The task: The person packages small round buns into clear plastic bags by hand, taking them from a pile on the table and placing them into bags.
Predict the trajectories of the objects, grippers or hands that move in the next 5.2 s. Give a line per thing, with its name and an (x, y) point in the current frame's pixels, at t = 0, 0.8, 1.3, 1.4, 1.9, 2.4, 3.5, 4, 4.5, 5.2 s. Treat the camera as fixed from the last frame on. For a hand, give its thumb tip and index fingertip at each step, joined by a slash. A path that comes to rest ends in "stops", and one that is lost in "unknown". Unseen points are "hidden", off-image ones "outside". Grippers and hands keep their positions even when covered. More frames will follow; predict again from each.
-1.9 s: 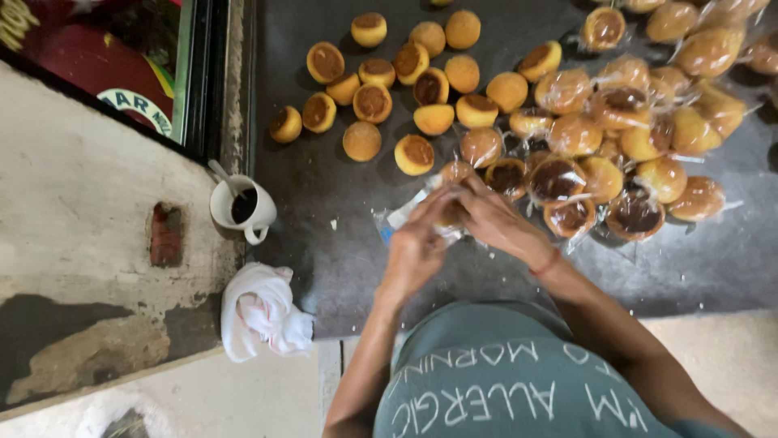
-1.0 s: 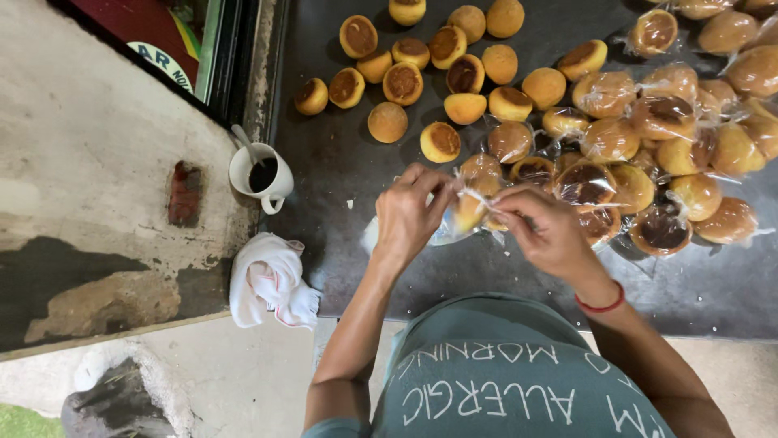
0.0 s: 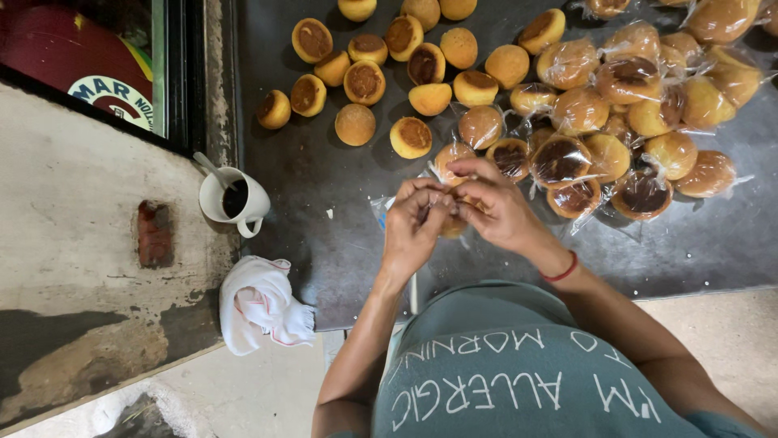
bun in clear plastic bag: (451, 220) (518, 77) (632, 20) (662, 5) stops
clear plastic bag: hidden (421, 201) (447, 224) (460, 220) (435, 186) (437, 180) (473, 169) (470, 183) (397, 208) (403, 200)
left hand: (443, 202)/(440, 198) (429, 210)/(425, 202) (446, 208)/(424, 175) (438, 194)/(421, 163) (438, 171)/(427, 159) (435, 171)/(432, 163) (410, 162)/(417, 152) (443, 178)/(447, 174) (367, 193)/(364, 192) (390, 195)/(378, 188)
right hand: (456, 208)/(457, 197) (521, 136)/(517, 134) (449, 220)/(449, 216) (461, 212)/(461, 206) (461, 172)/(460, 175) (460, 172)/(465, 175) (500, 150)/(515, 123) (484, 163)/(491, 148) (432, 186)/(436, 184) (418, 186)/(419, 192)

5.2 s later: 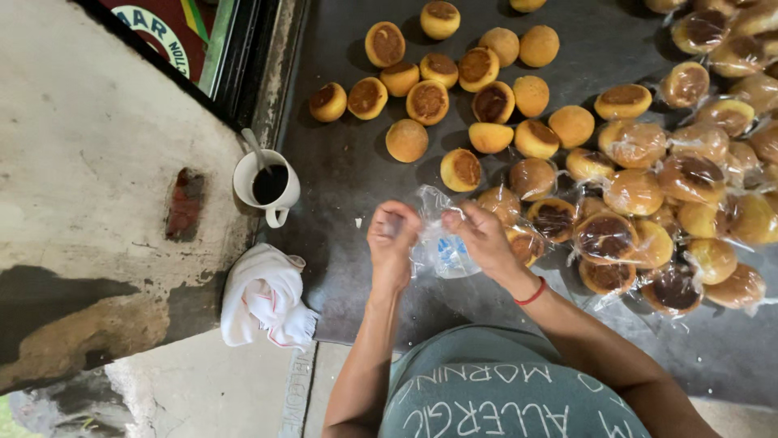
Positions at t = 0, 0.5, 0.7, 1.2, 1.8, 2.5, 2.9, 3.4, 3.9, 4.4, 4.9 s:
round golden bun: (461, 170) (461, 170) (461, 170) (457, 163) (447, 214) (451, 224) (457, 294) (483, 248) (482, 291) (472, 269) (514, 219)
clear plastic bag: (430, 227) (431, 228) (438, 235) (394, 204) (426, 199) (448, 224) (453, 264) (469, 235) (469, 274) (456, 255) (444, 252)
left hand: (421, 220)/(411, 210) (439, 224)/(443, 223) (424, 221)/(428, 221) (395, 227)/(403, 210) (428, 224)/(425, 186) (448, 264)/(470, 223) (439, 245)/(445, 231) (457, 233)/(455, 228) (461, 273)/(465, 267) (456, 257)/(458, 250) (467, 253)/(469, 248)
right hand: (447, 218)/(445, 223) (449, 219)/(449, 217) (453, 215)/(455, 216) (450, 179)/(461, 143) (444, 233)/(453, 188) (465, 234)/(463, 221) (484, 243)/(482, 246) (491, 255)/(491, 250) (470, 253)/(465, 247) (467, 264)/(467, 247) (478, 258)/(480, 243)

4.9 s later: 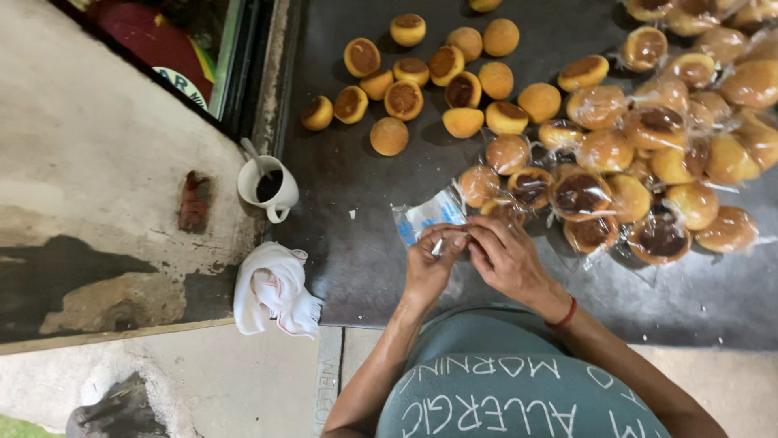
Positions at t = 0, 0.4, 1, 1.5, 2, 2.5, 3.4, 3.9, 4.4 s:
round golden bun: (499, 200) (528, 153) (576, 76) hidden hidden hidden hidden outside outside
oval golden bun: (582, 73) (582, 73) hidden hidden hidden hidden hidden (582, 70) (466, 189)
clear plastic bag: (445, 246) (451, 250) (574, 77) hidden hidden hidden hidden outside outside
clear plastic bag: hidden hidden hidden (483, 210) (474, 198) (476, 198) (432, 186) (405, 222) (421, 207)
left hand: (463, 241)/(465, 236) (461, 242)/(463, 238) (457, 214)/(445, 181) (474, 192)/(462, 174) (458, 205)/(449, 188) (431, 170)/(444, 170) (428, 188)/(426, 185) (420, 219)/(429, 199) (458, 217)/(446, 187)
right hand: (473, 243)/(472, 228) (475, 244)/(474, 233) (558, 162)/(552, 156) (508, 193)/(510, 191) (508, 190)/(508, 190) (508, 196)/(519, 185) (507, 139)/(518, 125) (566, 77)/(600, 48) (482, 179)/(472, 166)

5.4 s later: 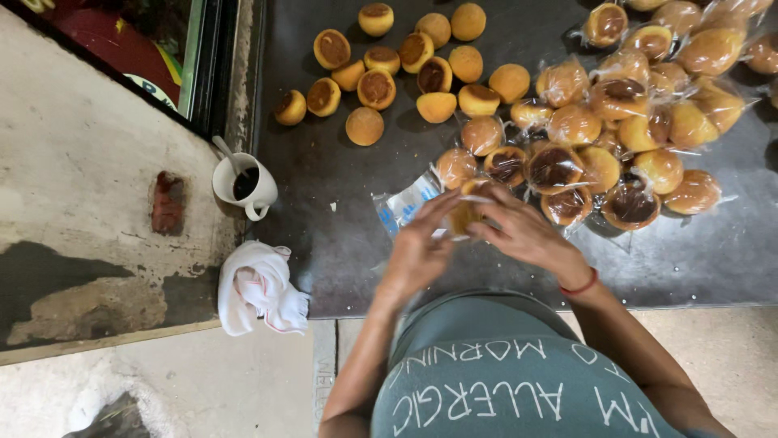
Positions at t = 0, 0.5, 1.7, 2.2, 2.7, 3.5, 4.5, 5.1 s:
oval golden bun: (464, 212) (438, 173) (460, 247) (442, 234) hidden hidden hidden (594, 68)
domed golden bun: (436, 107) (436, 107) (436, 107) (436, 107) (436, 107) hidden hidden (442, 126)
clear plastic bag: (462, 212) (440, 185) (459, 241) (441, 234) hidden hidden hidden (594, 68)
clear plastic bag: hidden hidden hidden hidden (439, 209) (479, 199) (456, 225) (398, 204)
left hand: (449, 240)/(463, 196) (435, 226)/(438, 220) (453, 229)/(453, 227) (427, 202)/(427, 199) (446, 184)/(422, 143) (416, 185)/(447, 199) (448, 211)/(447, 207) (417, 211)/(409, 191)
right hand: (478, 228)/(475, 210) (500, 217)/(495, 214) (464, 240)/(458, 226) (473, 224)/(472, 224) (476, 187)/(474, 179) (500, 167)/(513, 148) (462, 209)/(465, 205) (444, 142)/(437, 110)

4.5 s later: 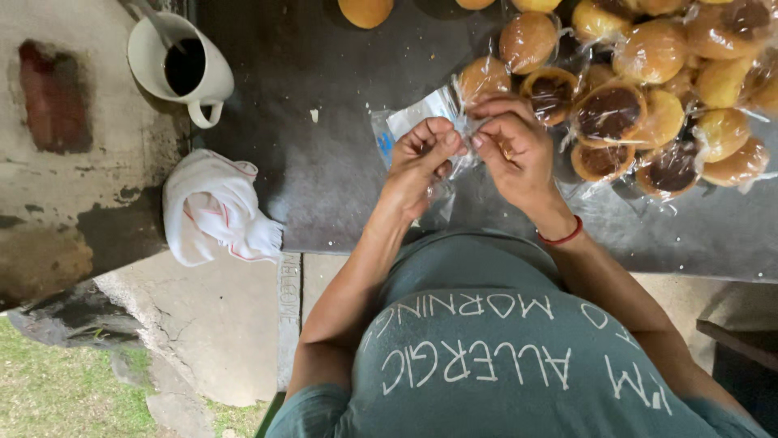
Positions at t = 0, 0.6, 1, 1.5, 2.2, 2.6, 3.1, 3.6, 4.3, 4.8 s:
domed golden bun: hidden outside (452, 54) (471, 124) (441, 148) (449, 54) (470, 130) (480, 213) (462, 182) outside
clear plastic bag: (459, 156) (381, 109) (404, 103) (473, 118) (450, 148) (461, 87) (468, 141) (484, 206) (465, 180) outside
left hand: (452, 134)/(450, 128) (410, 127)/(403, 98) (418, 110)/(414, 56) (449, 143)/(471, 78) (434, 156)/(445, 115) (444, 128)/(446, 116) (450, 149)/(458, 144) (468, 176)/(479, 159) (437, 146)/(433, 143) (442, 167)/(477, 115)
right hand: (471, 137)/(478, 134) (454, 21)/outside (446, 89)/(470, 29) (469, 146)/(463, 93) (481, 164)/(479, 156) (526, 132)/(517, 131) (467, 184)/(464, 173) (481, 156)/(479, 152) (480, 180)/(481, 176) (541, 112)/(539, 90)

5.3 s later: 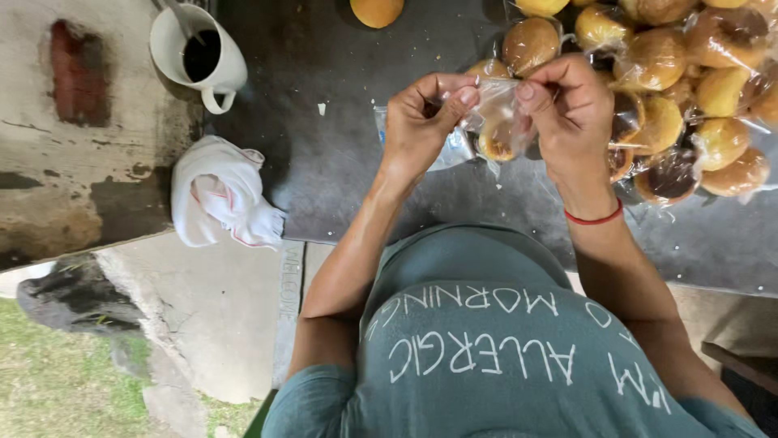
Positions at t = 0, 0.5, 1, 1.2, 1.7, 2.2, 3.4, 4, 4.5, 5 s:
brown-topped golden bun: outside outside outside outside outside outside (464, 129) (437, 136) (447, 150) (470, 160)
clear plastic bag: (498, 112) (495, 115) (493, 118) (484, 125) (469, 104) (363, 100) (456, 103) (434, 133) (441, 142) (467, 137)
left hand: (473, 95)/(470, 73) (478, 105)/(476, 112) (479, 99)/(480, 88) (479, 101)/(479, 103) (445, 111)/(448, 114) (391, 126)/(413, 108) (428, 144)/(443, 91) (423, 139)/(442, 76) (436, 137)/(459, 80) (439, 137)/(451, 117)
right hand: (525, 88)/(531, 92) (505, 98)/(505, 107) (520, 80)/(513, 98) (503, 97)/(503, 105) (490, 93)/(495, 98) outside (448, 152)/(451, 90) (447, 152)/(431, 97) (441, 153)/(432, 117) (493, 106)/(487, 108)

